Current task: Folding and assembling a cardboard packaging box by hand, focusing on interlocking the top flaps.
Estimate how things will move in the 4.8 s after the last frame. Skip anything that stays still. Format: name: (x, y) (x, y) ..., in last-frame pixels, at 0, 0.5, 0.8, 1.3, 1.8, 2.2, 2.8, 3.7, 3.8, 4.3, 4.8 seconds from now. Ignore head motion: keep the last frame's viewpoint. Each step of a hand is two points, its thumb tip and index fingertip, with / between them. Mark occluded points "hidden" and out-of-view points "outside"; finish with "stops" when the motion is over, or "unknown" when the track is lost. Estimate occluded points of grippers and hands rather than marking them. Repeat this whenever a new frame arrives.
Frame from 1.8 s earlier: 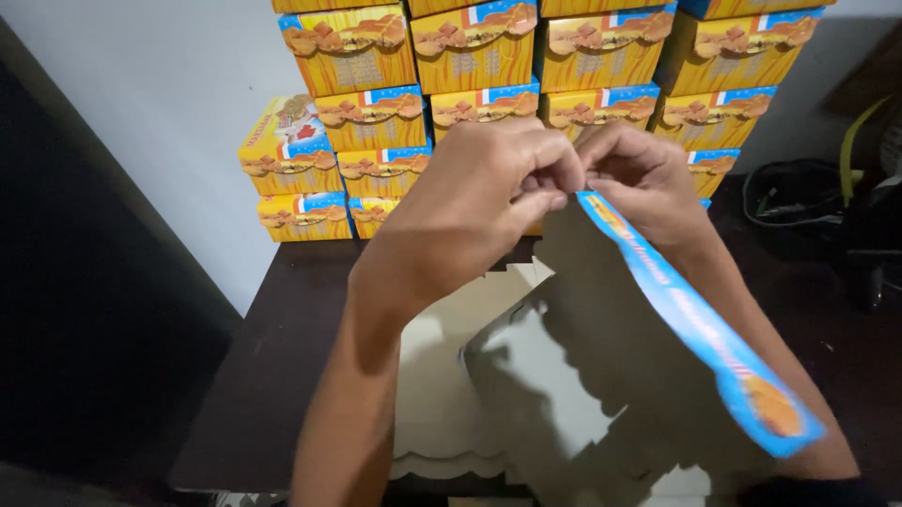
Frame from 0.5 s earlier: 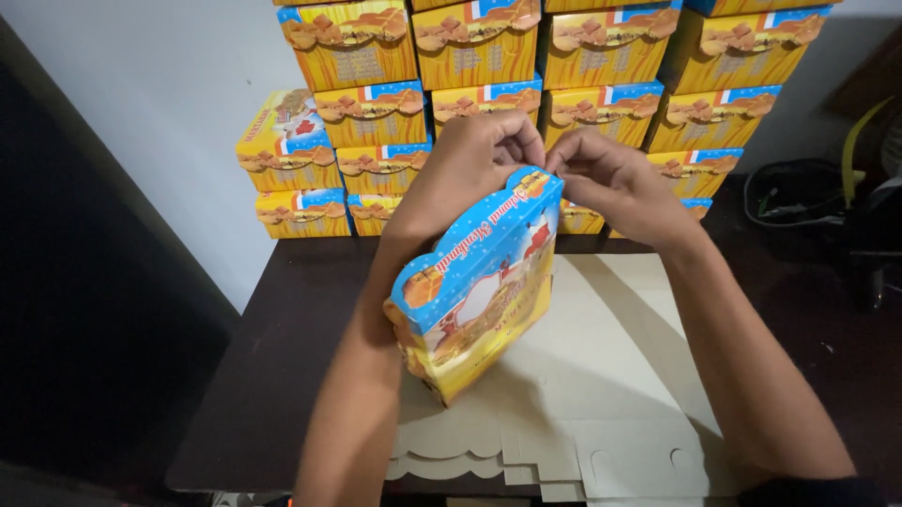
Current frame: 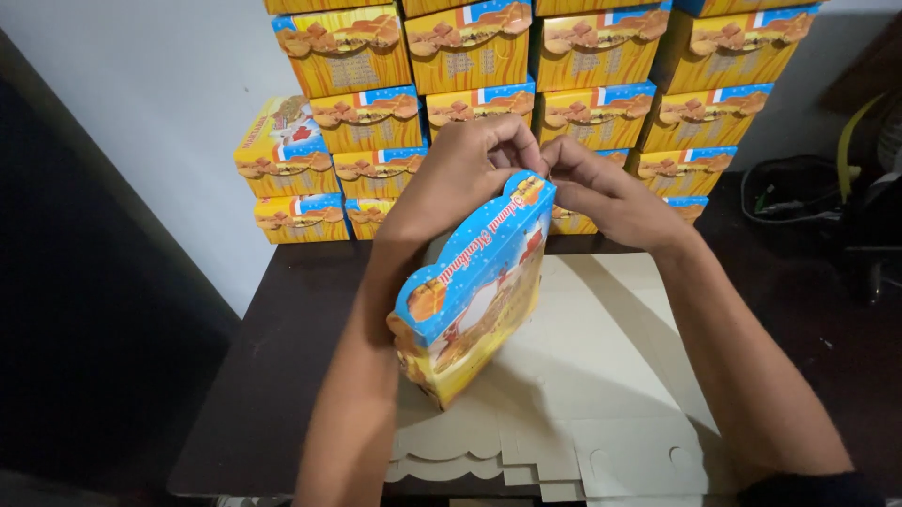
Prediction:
yellow and blue cardboard box: (472, 293) (472, 292) (470, 291) (467, 288) (460, 277) (468, 282) stops
left hand: (530, 179)/(541, 166) (527, 174)/(543, 158) (521, 168)/(534, 156) (530, 163)/(538, 152) (530, 167)/(535, 156) (530, 168)/(532, 163) (534, 173)/(534, 159) (522, 167)/(535, 155) (531, 162)/(534, 152) (541, 159)/(534, 152) (540, 166)/(530, 166)
right hand: (547, 192)/(538, 186) (544, 189)/(537, 179) (535, 190)/(530, 172) (538, 191)/(531, 181) (534, 175)/(533, 159) (538, 174)/(540, 168) (543, 173)/(558, 158) (533, 169)/(556, 149) (538, 169)/(565, 141) (544, 171)/(581, 142) (543, 172)/(574, 146)

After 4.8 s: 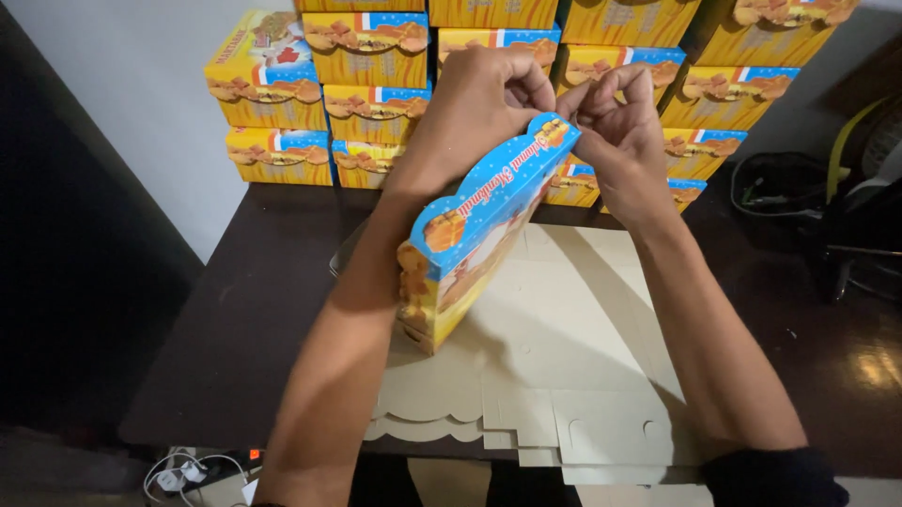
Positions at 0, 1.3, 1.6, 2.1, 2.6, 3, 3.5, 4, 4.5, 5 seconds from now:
yellow and blue cardboard box: (468, 235) (502, 221) (504, 216) (503, 221) (497, 234) (495, 244) stops
left hand: (560, 122)/(552, 121) (600, 109)/(580, 104) (593, 95)/(576, 91) (593, 117)/(588, 109) (582, 110)/(572, 104) (576, 127)/(577, 117) (565, 121)/(581, 118) (571, 129)/(578, 126) (569, 123)/(559, 115) (576, 109)/(571, 111)
right hand: (560, 131)/(600, 105) (594, 113)/(648, 100) (601, 100)/(643, 96) (593, 110)/(632, 96) (577, 120)/(579, 94) (570, 126)/(572, 122) (569, 134)/(574, 131) (563, 138)/(565, 131) (568, 136)/(568, 128) (568, 131)/(567, 129)

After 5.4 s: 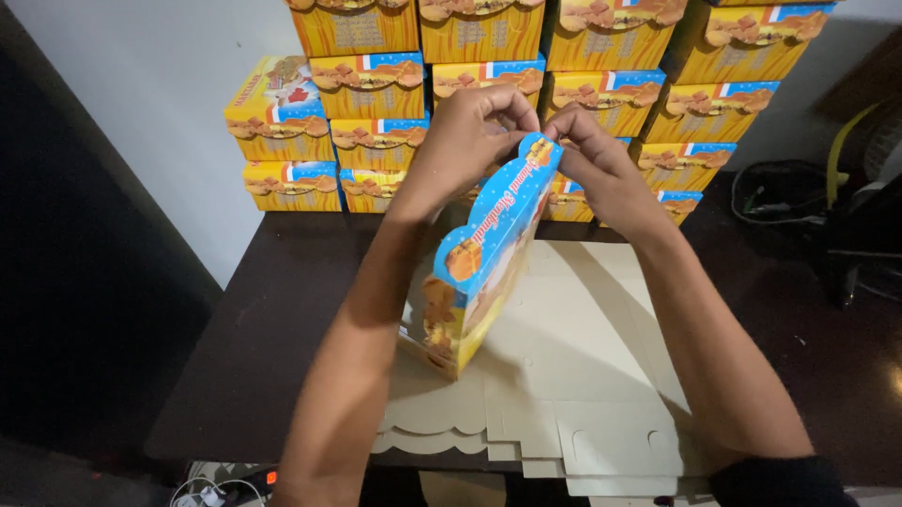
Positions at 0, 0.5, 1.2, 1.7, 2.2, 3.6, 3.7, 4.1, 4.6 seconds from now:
yellow and blue cardboard box: (479, 261) (476, 256) (477, 254) (477, 240) (478, 254) (497, 256) stops
left hand: (544, 138)/(537, 139) (548, 136)/(539, 136) (548, 130)/(539, 126) (542, 80)/(515, 148) (544, 138)/(528, 154) (538, 145)/(552, 143) (539, 144)/(550, 145) (540, 139)/(547, 139) (557, 147)/(548, 140)
right hand: (551, 145)/(544, 147) (550, 144)/(544, 143) (551, 143)/(544, 145) (561, 132)/(567, 124) (558, 148)/(555, 134) (575, 149)/(569, 148) (574, 149)/(569, 149) (572, 145)/(568, 144) (569, 148)/(572, 151)

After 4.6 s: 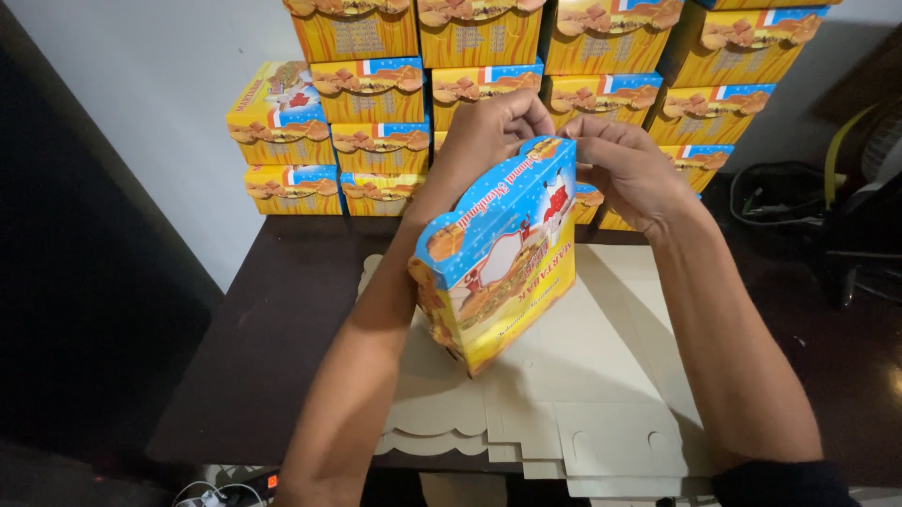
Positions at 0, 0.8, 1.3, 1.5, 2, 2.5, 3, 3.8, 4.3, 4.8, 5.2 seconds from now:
yellow and blue cardboard box: (496, 258) (492, 256) (497, 257) (494, 257) (498, 263) (501, 263) (507, 261) (612, 239) (567, 244) (582, 237) (576, 231)
left hand: (554, 150)/(545, 143) (564, 150)/(547, 146) (563, 154)/(556, 145) (562, 153)/(553, 148) (585, 150)/(560, 149) (559, 150)/(555, 144) (527, 143)/(524, 143) (512, 147)/(535, 123) (507, 140)/(522, 134) (521, 145)/(533, 130) (535, 147)/(550, 127)
right hand: (566, 151)/(569, 154) (561, 145)/(567, 150) (566, 152)/(569, 150) (562, 153)/(565, 153) (572, 143)/(578, 144) (586, 142)/(577, 136) (547, 201)/(549, 137) (642, 101)/(610, 107) (549, 141)/(567, 158) (544, 149)/(553, 152) (562, 159)/(568, 155)

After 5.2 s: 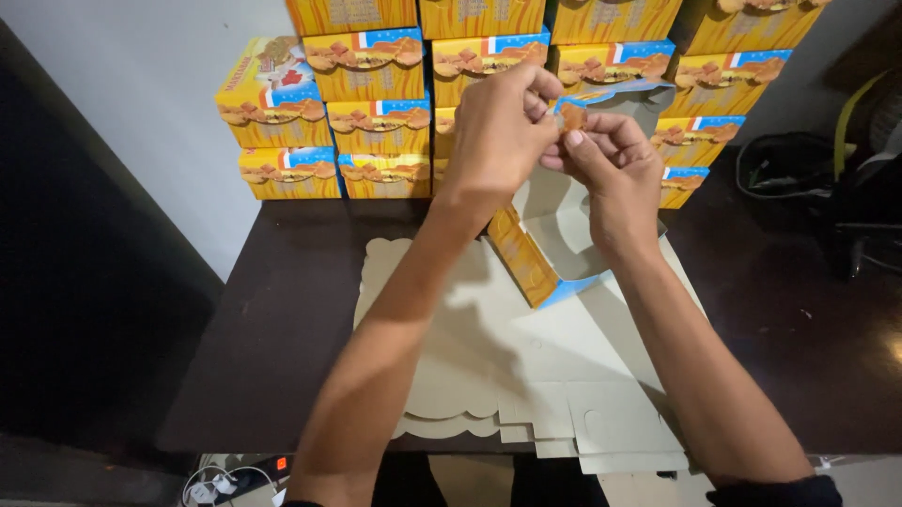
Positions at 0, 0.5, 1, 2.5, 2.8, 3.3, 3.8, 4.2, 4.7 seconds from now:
left hand: (542, 122)/(557, 100) (586, 131)/(588, 103) (553, 125)/(543, 92) (560, 133)/(558, 105) (558, 138)/(558, 106) (563, 136)/(553, 97) (549, 134)/(555, 101) (550, 134)/(557, 115) (559, 140)/(561, 111)
right hand: (571, 134)/(576, 129) (592, 136)/(598, 140) (552, 137)/(561, 142) (563, 144)/(576, 141) (565, 144)/(573, 141) (565, 142)/(578, 143) (559, 147)/(579, 140) (560, 149)/(581, 139) (559, 150)/(571, 143)

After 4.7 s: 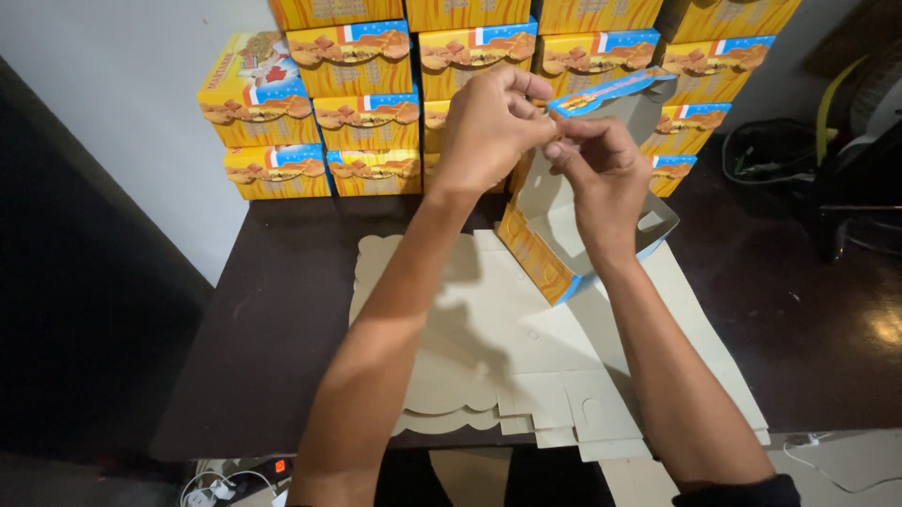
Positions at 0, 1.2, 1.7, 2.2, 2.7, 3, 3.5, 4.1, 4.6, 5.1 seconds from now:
yellow and blue cardboard box: (586, 194) (589, 196) (593, 194) (590, 197) (590, 195) (590, 196) (589, 198) (599, 207) (611, 208) (619, 214)
left hand: (549, 130)/(550, 101) (551, 125)/(549, 105) (550, 121)/(545, 106) (549, 125)/(541, 109) (546, 123)/(534, 99) (546, 123)/(537, 103) (560, 124)/(554, 104) (579, 119)/(566, 112) (571, 118)/(575, 80) (567, 124)/(566, 101)
right hand: (549, 140)/(561, 133) (566, 131)/(574, 139) (568, 127)/(570, 135) (565, 129)/(566, 134) (571, 123)/(563, 136) (571, 130)/(566, 138) (578, 127)/(577, 139) (582, 124)/(578, 141) (583, 127)/(591, 147) (588, 130)/(587, 143)

